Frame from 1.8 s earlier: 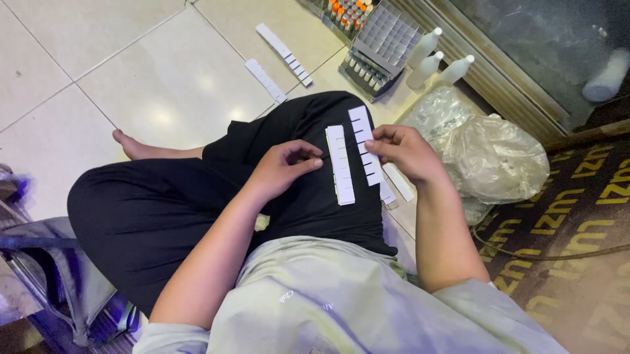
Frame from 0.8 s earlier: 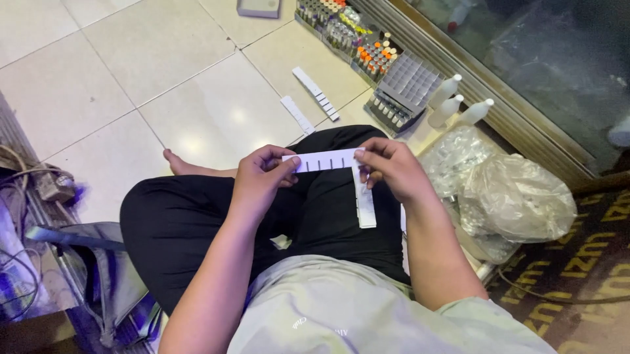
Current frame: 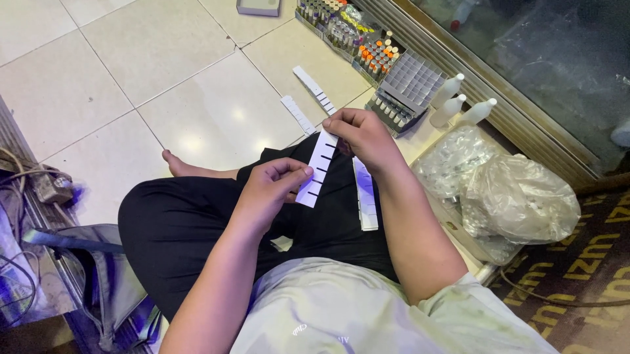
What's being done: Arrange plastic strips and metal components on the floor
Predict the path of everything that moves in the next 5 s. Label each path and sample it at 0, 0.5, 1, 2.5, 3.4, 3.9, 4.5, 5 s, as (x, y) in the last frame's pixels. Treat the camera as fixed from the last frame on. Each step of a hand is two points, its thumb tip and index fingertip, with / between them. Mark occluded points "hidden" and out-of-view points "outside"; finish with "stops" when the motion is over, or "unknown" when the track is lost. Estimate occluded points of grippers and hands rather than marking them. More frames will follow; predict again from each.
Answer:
white slotted divider strip: (318, 166) (316, 164) (312, 163) (319, 167) (315, 166) (318, 163) (319, 108) (316, 115)
white slotted divider strip: (365, 194) (365, 194) (365, 194) (375, 188) (385, 145) (402, 114) (365, 65) (348, 93)
left hand: (311, 170)/(312, 169) (311, 171)/(312, 174) (308, 169)/(308, 172) (316, 175)/(316, 177) (312, 173)/(312, 177) (314, 170)/(314, 175) (314, 119)/(316, 120) (312, 125)/(313, 126)
right hand: (326, 124)/(326, 131) (333, 117)/(325, 128) (373, 182)/(379, 179) (375, 177)/(379, 172) (400, 153)/(407, 150) (401, 127)/(403, 122) (361, 83)/(357, 76) (345, 108)/(342, 100)

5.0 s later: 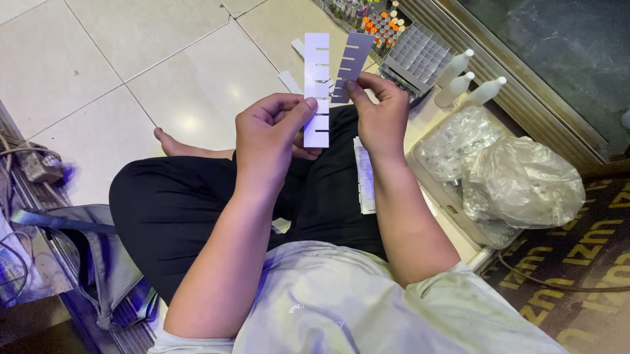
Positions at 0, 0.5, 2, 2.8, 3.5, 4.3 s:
white slotted divider strip: (316, 90) (320, 94) (326, 100) (328, 104) (321, 102) (312, 104)
white slotted divider strip: (351, 68) (344, 71) (333, 58) (328, 57) (321, 55) (311, 56)
left hand: (312, 102)/(313, 104) (315, 105)/(315, 107) (320, 109)/(320, 111) (323, 111)/(322, 113) (317, 109)/(317, 111) (307, 109)/(308, 111)
right hand: (348, 84)/(345, 75) (341, 88)/(339, 82) (334, 94)/(329, 86) (329, 91)/(325, 89) (321, 96)/(318, 92) (363, 108)/(361, 101)

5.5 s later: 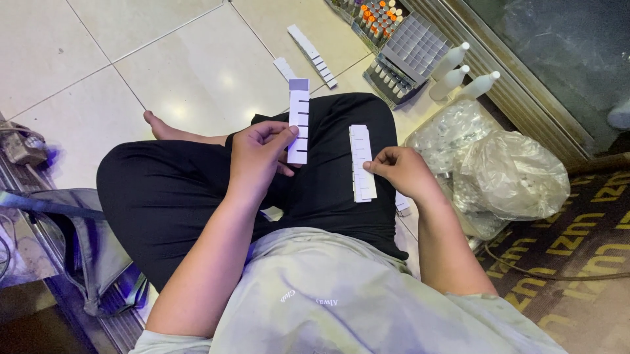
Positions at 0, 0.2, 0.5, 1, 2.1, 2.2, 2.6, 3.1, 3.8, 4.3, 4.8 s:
white slotted divider strip: (298, 124) (300, 126) (301, 126) (301, 121) (303, 106) (304, 105) stops
white slotted divider strip: (299, 86) (301, 87) (303, 86) (303, 79) (306, 59) (306, 58) (308, 58) (309, 60) stops
white slotted divider strip: (363, 163) (366, 165) (375, 151) (381, 104) (337, 100) (335, 100) (330, 103) (328, 104) (325, 101) (322, 92) (315, 80)
left hand: (295, 127)/(294, 130) (296, 128)/(295, 131) (297, 129)/(296, 130) (299, 126)/(297, 127) (297, 109)/(297, 111) (299, 109)/(298, 112) (300, 110)/(299, 112) stops
right hand: (370, 165)/(375, 169) (369, 167)/(373, 170) (380, 153)/(381, 151) (380, 105)/(384, 107) (338, 99)/(344, 103) (335, 100)/(343, 104) (332, 101)/(337, 106) (329, 105)/(333, 108) (324, 104)/(330, 108) (321, 106)/(326, 108) (320, 106)/(322, 109)

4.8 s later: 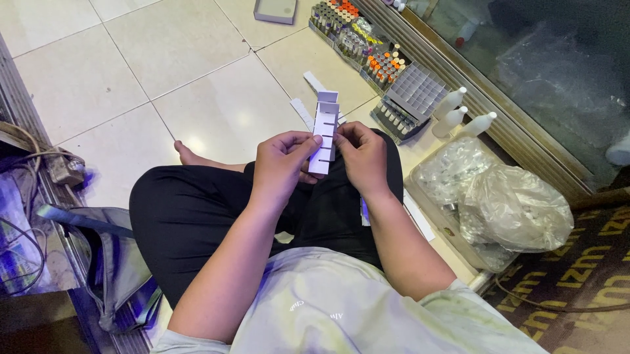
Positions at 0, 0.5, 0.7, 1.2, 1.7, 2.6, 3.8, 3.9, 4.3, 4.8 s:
white slotted divider strip: (323, 135) (323, 135) (323, 135) (323, 136) (321, 135) (316, 132) (318, 150) stops
white slotted divider strip: (328, 97) (328, 97) (328, 98) (328, 99) (324, 98) (320, 96) (321, 118) (321, 118) (320, 116) (319, 112)
white slotted divider strip: (330, 112) (328, 110) (327, 110) (325, 110) (322, 109) (318, 107) (320, 127) (320, 127) (319, 126) (318, 122)
left hand: (320, 137)/(318, 140) (321, 139)/(318, 140) (321, 139)/(318, 140) (321, 139)/(318, 141) (318, 138)/(317, 140) (312, 135)/(312, 138) (315, 152)/(313, 153) (315, 152)/(314, 154) (314, 152)/(313, 152) (311, 150)/(309, 151)
right hand: (333, 135)/(335, 137) (336, 137)/(334, 137) (335, 138)/(333, 137) (331, 139)/(331, 138) (332, 140)/(328, 133) (335, 141)/(338, 142) (371, 188)/(377, 190) (370, 188)/(378, 191) (373, 187)/(380, 190) (373, 183)/(377, 188)

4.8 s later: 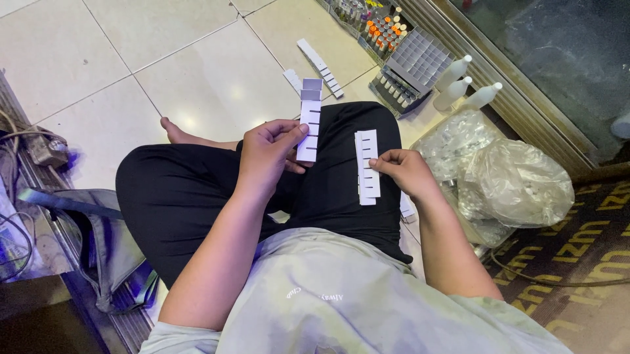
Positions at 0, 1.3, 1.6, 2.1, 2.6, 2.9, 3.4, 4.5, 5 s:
white slotted divider strip: (309, 124) (307, 124) (307, 123) (303, 115) (300, 108) (299, 107) (301, 107) (305, 108) (306, 109)
white slotted divider strip: (312, 85) (310, 87) (309, 85) (304, 76) (301, 66) (300, 65) (302, 65) (307, 67) (310, 68)
white slotted divider strip: (311, 95) (308, 97) (308, 96) (303, 87) (300, 78) (300, 77) (301, 76) (305, 78) (308, 80)
white slotted divider strip: (369, 164) (366, 143) (365, 125) (374, 76) (348, 93) (335, 103) (325, 108) (319, 105) (316, 98)
left hand: (304, 127)/(303, 128) (303, 127)/(301, 128) (302, 126)/(303, 127) (298, 119)/(299, 121) (296, 112)/(297, 115) (295, 111)/(296, 113) (296, 111)/(297, 112) (300, 113)/(301, 114) (301, 114)/(301, 115)
right hand: (371, 161)/(375, 167) (368, 142)/(366, 144) (364, 124)/(365, 126) (374, 79)/(373, 77) (349, 96)/(348, 95) (337, 104)/(336, 106) (328, 110)/(329, 112) (320, 113)/(320, 114) (319, 113)/(318, 114)

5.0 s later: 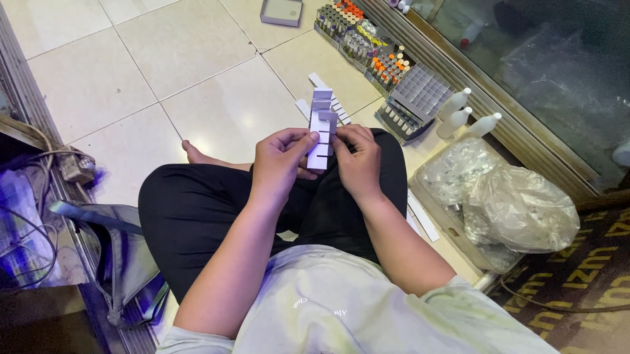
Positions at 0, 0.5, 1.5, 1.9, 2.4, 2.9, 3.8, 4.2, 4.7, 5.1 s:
white slotted divider strip: (323, 95) (323, 95) (324, 95) (324, 96) (323, 96) (323, 100) (317, 96) (314, 96) stops
white slotted divider strip: (328, 122) (325, 121) (322, 118) (321, 117) (320, 117) (320, 117) (313, 116) stops
right hand: (330, 135)/(329, 136) (329, 136)/(327, 136) (327, 137)/(325, 138) (327, 138)/(325, 139) (327, 138)/(323, 138) (323, 136)/(320, 138) (325, 151)/(326, 137) (343, 151)/(344, 141) (388, 161)/(393, 164) (388, 177)/(391, 179)

